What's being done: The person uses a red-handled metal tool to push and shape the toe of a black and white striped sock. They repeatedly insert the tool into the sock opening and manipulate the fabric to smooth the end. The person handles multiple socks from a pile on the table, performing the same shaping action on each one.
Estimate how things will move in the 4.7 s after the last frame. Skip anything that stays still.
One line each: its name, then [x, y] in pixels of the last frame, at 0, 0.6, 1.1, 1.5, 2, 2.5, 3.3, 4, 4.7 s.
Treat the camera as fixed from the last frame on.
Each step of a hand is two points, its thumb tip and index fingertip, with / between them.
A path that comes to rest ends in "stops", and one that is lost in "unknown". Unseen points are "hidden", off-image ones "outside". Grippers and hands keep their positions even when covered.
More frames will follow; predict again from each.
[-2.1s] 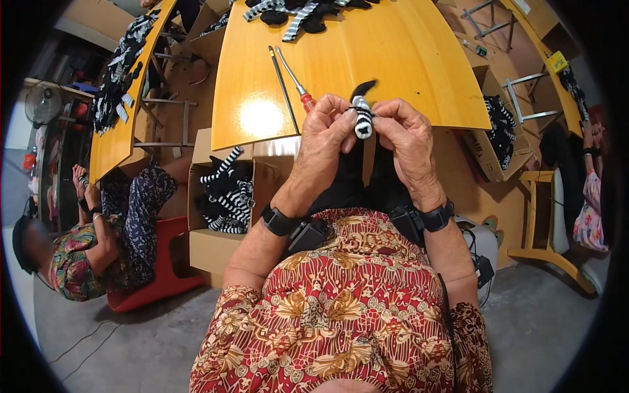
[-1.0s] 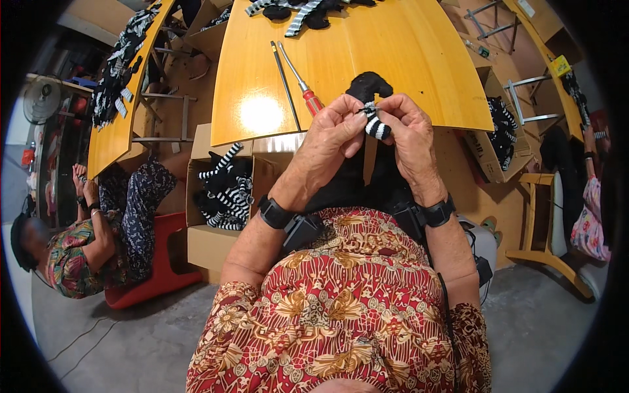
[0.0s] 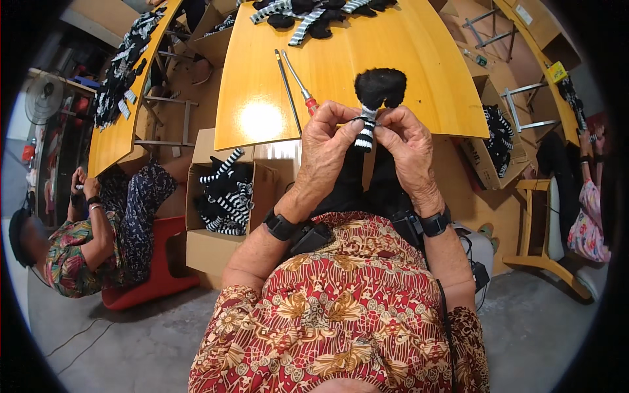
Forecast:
black and white striped sock: [371, 112] [370, 114] [366, 119] [373, 133] [365, 127] [362, 136] [368, 130] [366, 130] [362, 134]
left hand: [362, 122]/[358, 117] [362, 121]/[358, 119] [353, 116]/[351, 114] [363, 133]/[360, 133] [352, 128]/[351, 125] [356, 125]/[356, 122] [355, 124]/[352, 117] [359, 118]/[356, 113] [358, 127]/[354, 123]
right hand: [377, 128]/[379, 127] [382, 120]/[384, 118] [377, 126]/[379, 124] [381, 128]/[382, 122] [377, 124]/[378, 125] [374, 138]/[375, 136] [380, 117]/[382, 114] [384, 120]/[385, 122] [381, 125]/[377, 119]

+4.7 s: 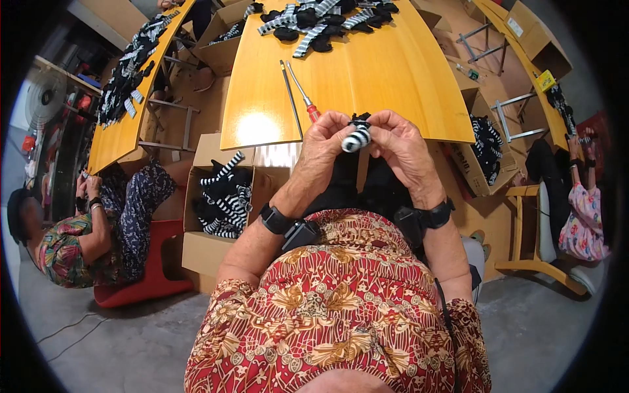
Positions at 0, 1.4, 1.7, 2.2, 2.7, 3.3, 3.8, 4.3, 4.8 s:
black and white striped sock: [357, 136] [362, 136] [373, 150] [356, 153] [372, 150] [364, 144] [366, 132] [384, 125] [376, 94]
left hand: [353, 130]/[350, 126] [351, 124]/[349, 121] [363, 133]/[362, 130] [357, 133]/[353, 117] [361, 145]/[369, 138] [350, 138]/[345, 134] [349, 127]/[347, 127] [373, 137]/[371, 96] [342, 114]/[342, 97]
right hand: [373, 127]/[371, 123] [373, 125]/[374, 127] [379, 123]/[378, 124] [373, 135]/[372, 138] [368, 126]/[370, 132] [377, 129]/[367, 139] [377, 111]/[377, 118] [368, 123]/[372, 118] [359, 105]/[359, 97]

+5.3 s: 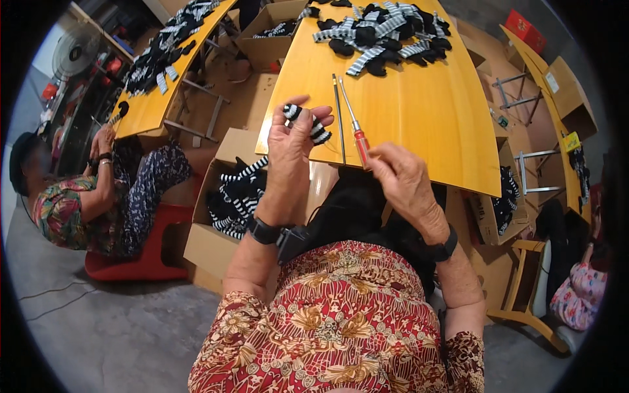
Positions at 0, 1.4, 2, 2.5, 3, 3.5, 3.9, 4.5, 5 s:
black and white striped sock: [307, 124] [312, 129] [319, 121] [341, 103] [357, 90] [345, 110] [382, 98] [374, 127] [364, 115]
red-handled screwdriver: [356, 125] [364, 188] [366, 186] [376, 184] [391, 164] [384, 170] [401, 163] [397, 170] [412, 165]
left hand: [306, 112]/[314, 104] [293, 112]/[313, 111] [313, 101]/[327, 98] [352, 99]/[368, 107] [373, 95]/[390, 111] [310, 64]/[343, 59] [389, 70]/[404, 65] [352, 66]/[376, 58] [320, 57]/[364, 50]
right hand: [373, 161]/[375, 155] [377, 212]/[367, 183] [375, 207]/[368, 179] [376, 194]/[371, 164] [405, 203]/[401, 171] [406, 213]/[403, 181] [411, 199]/[413, 167] [408, 202]/[413, 172] [433, 195]/[425, 169]

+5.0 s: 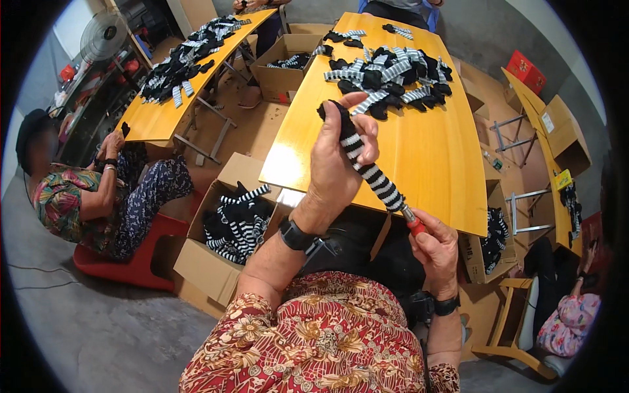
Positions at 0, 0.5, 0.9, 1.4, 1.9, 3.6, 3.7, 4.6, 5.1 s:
black and white striped sock: [362, 159] [368, 147] [358, 146] [364, 143] [361, 150] [379, 151] [379, 150] [378, 154] [385, 143]
red-handled screwdriver: [402, 205] [392, 192] [387, 200] [387, 194] [390, 200] [405, 201] [405, 200] [405, 205] [410, 192]
left hand: [329, 104]/[368, 100] [366, 112]/[399, 112] [322, 98]/[347, 85] [335, 106]/[355, 104] [337, 116]/[344, 115] [346, 112]/[345, 109] [346, 112]/[345, 109] [355, 116]/[358, 109] [355, 107]/[360, 101]
right hand: [418, 234]/[413, 210] [405, 217]/[403, 192] [396, 233]/[400, 207] [393, 222]/[399, 198] [397, 230]/[404, 204] [413, 230]/[419, 206] [414, 230]/[420, 206] [411, 234]/[419, 211] [419, 219]/[426, 195]

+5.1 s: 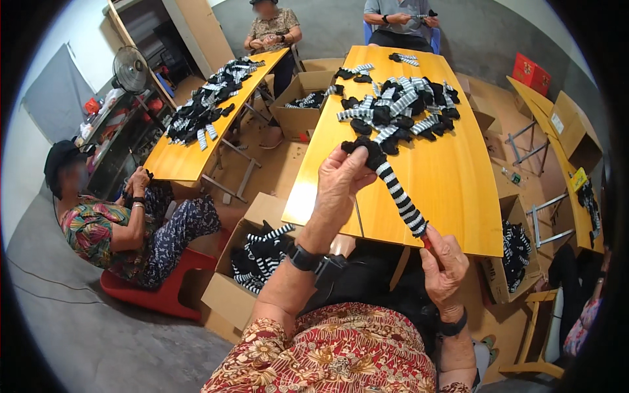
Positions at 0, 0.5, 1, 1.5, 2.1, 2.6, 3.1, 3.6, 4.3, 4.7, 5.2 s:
black and white striped sock: [390, 182] [391, 187] [389, 176] [389, 176] [396, 185] [384, 200] [384, 221] [378, 209] [386, 197] [388, 201] [391, 200]
red-handled screwdriver: [417, 225] [417, 233] [416, 229] [412, 225] [415, 231] [414, 241] [417, 247] [410, 245] [411, 245] [413, 245] [417, 239]
left hand: [360, 151]/[365, 145] [364, 153]/[369, 152] [360, 148]/[365, 146] [360, 154]/[360, 153] [377, 164]/[376, 162] [367, 161]/[373, 156] [382, 197]/[387, 180] [357, 167]/[359, 167] [358, 170]/[356, 163] [358, 179]/[359, 173] [359, 181]/[365, 179]
right hand: [427, 250]/[431, 227] [428, 257]/[431, 235] [422, 256]/[429, 232] [416, 252]/[423, 229] [417, 250]/[424, 228] [423, 261]/[428, 239] [429, 266]/[428, 242] [420, 265]/[422, 240] [418, 270]/[425, 247] [420, 268]/[425, 245] [428, 260]/[429, 237]

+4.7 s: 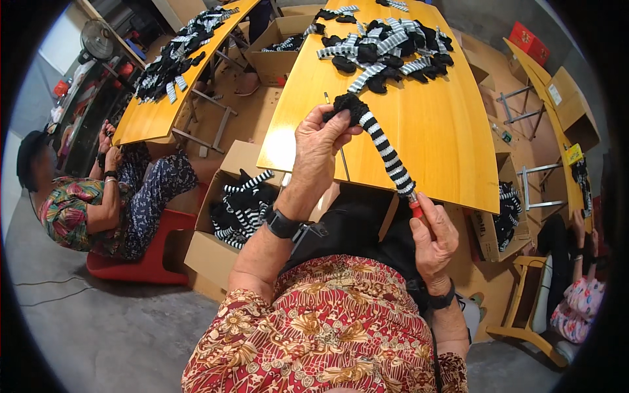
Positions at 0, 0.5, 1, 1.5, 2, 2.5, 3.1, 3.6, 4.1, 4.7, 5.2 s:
black and white striped sock: [379, 140] [383, 138] [385, 148] [379, 152] [376, 153] [380, 150] [377, 156] [379, 148] [381, 144] [375, 142] [368, 149]
red-handled screwdriver: [409, 192] [413, 185] [406, 199] [394, 206] [397, 204] [402, 204] [409, 207] [397, 200] [405, 200] [398, 203] [393, 210]
left hand: [343, 113]/[344, 107] [344, 115]/[351, 114] [357, 124]/[362, 120] [355, 111]/[361, 101] [344, 116]/[350, 110] [354, 114]/[366, 108] [344, 120]/[353, 114] [356, 126]/[362, 115] [344, 121]/[357, 122] [339, 119]/[347, 122] [335, 121]/[335, 121]
right hand: [416, 219]/[422, 193] [425, 210]/[427, 183] [410, 220]/[409, 183] [402, 223]/[403, 189] [406, 223]/[403, 190] [405, 220]/[404, 190] [417, 227]/[412, 195] [405, 209]/[403, 182] [408, 217]/[408, 186] [403, 222]/[404, 192] [401, 228]/[401, 199]

